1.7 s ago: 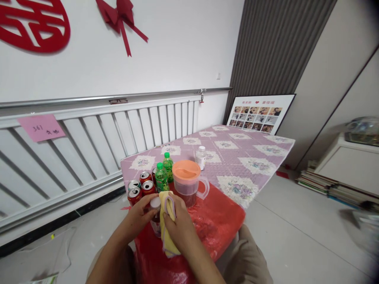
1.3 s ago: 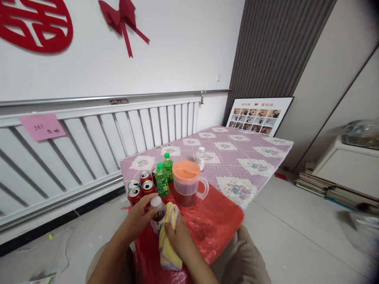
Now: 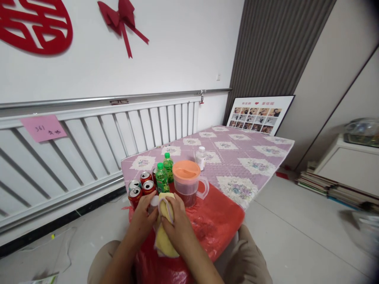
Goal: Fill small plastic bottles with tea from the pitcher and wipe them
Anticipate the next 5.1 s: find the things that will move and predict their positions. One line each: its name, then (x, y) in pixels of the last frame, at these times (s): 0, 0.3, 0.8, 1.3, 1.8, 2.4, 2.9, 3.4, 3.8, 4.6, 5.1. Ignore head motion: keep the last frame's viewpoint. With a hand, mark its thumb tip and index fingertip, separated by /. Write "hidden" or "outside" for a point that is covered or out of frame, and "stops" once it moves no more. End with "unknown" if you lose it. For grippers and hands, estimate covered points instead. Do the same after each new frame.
yellow cloth: (165, 227) (169, 228) (165, 227) (169, 239) (163, 229) (170, 239) (168, 235) (167, 244) (165, 234) (165, 226) (166, 236)
right hand: (166, 218)/(165, 197) (168, 212)/(165, 196) (165, 215)/(162, 196) (168, 224)/(165, 209) (164, 218)/(163, 198) (168, 222)/(164, 209) (167, 218)/(164, 203) (167, 226)/(165, 209) (166, 223)/(165, 202) (163, 214)/(160, 197) (167, 231)/(162, 209)

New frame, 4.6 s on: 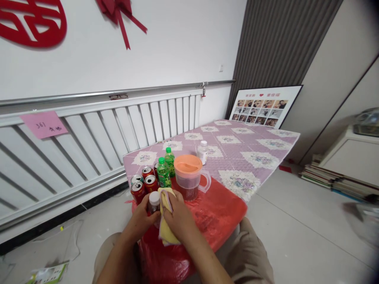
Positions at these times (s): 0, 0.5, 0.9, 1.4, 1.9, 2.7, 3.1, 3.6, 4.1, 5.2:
yellow cloth: (167, 219) (168, 228) (173, 222) (168, 219) (171, 233) (169, 233) (168, 223) (170, 229) (171, 218) (165, 228)
left hand: (159, 212)/(158, 194) (160, 211)/(159, 195) (158, 212)/(157, 194) (157, 212)/(157, 194) (154, 212)/(155, 193) (159, 213)/(152, 195) (157, 218)/(156, 197) (156, 219)/(156, 198) (156, 220)/(156, 196) (158, 217)/(156, 197)
right hand: (165, 208)/(162, 191) (170, 224)/(164, 203) (171, 207)/(164, 198) (169, 205)/(165, 189) (169, 217)/(166, 203) (169, 218)/(167, 199) (168, 208)/(164, 191) (171, 228)/(165, 207) (167, 206)/(158, 196) (165, 215)/(164, 196)

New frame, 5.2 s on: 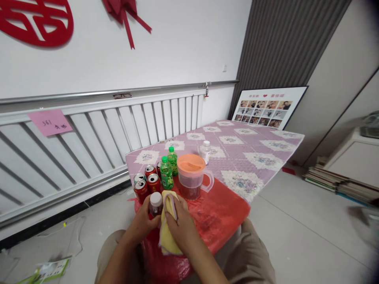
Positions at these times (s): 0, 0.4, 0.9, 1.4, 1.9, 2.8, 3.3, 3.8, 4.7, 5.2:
yellow cloth: (169, 226) (172, 237) (169, 221) (175, 236) (169, 224) (170, 224) (169, 222) (177, 235) (174, 236) (174, 212)
right hand: (169, 214)/(167, 194) (172, 219)/(170, 203) (170, 210)/(165, 192) (173, 218)/(170, 204) (169, 212)/(165, 194) (170, 212)/(166, 196) (168, 211)/(164, 193) (173, 219)/(167, 209) (173, 223)/(169, 204) (168, 199)/(157, 196)

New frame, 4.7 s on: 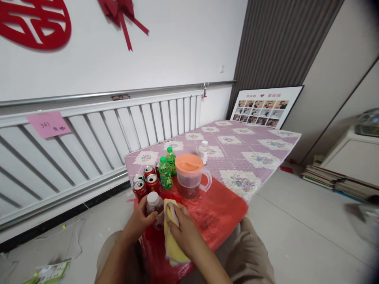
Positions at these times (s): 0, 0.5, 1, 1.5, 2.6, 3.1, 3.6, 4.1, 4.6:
yellow cloth: (172, 235) (173, 211) (176, 233) (170, 237) (154, 202) (159, 204) (161, 203) (168, 218) (167, 221)
left hand: (157, 211)/(155, 195) (156, 211)/(155, 194) (158, 211)/(155, 196) (164, 208)/(155, 199) (163, 209)/(158, 192) unknown
right hand: (172, 223)/(167, 203) (167, 199)/(156, 196) (171, 216)/(167, 208) (170, 221)/(170, 202) (152, 203)/(143, 193) (157, 200)/(149, 188) (156, 192)/(150, 187) (168, 203)/(166, 190) (168, 208)/(166, 192)

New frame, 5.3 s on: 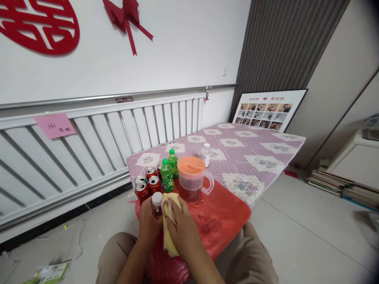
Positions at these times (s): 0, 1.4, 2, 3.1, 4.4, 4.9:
right hand: (171, 217)/(167, 199) (172, 218)/(168, 201) (172, 218)/(167, 202) (174, 221)/(168, 204) (172, 226)/(165, 208) (172, 227)/(166, 208)

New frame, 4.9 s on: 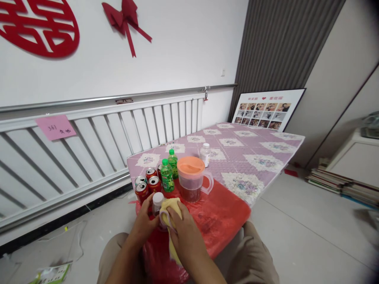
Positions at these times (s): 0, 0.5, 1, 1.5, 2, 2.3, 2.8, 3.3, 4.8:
yellow cloth: (171, 221) (161, 219) (177, 215) (178, 234) (176, 234) (176, 236) (169, 226) (173, 233) (168, 228)
right hand: (173, 226)/(166, 208) (167, 235)/(158, 222) (179, 211)/(171, 196) (177, 215)/(173, 203) (176, 216)/(172, 202) (176, 219)/(174, 204) (170, 213)/(171, 196) (173, 219)/(173, 201) (169, 216)/(167, 197)

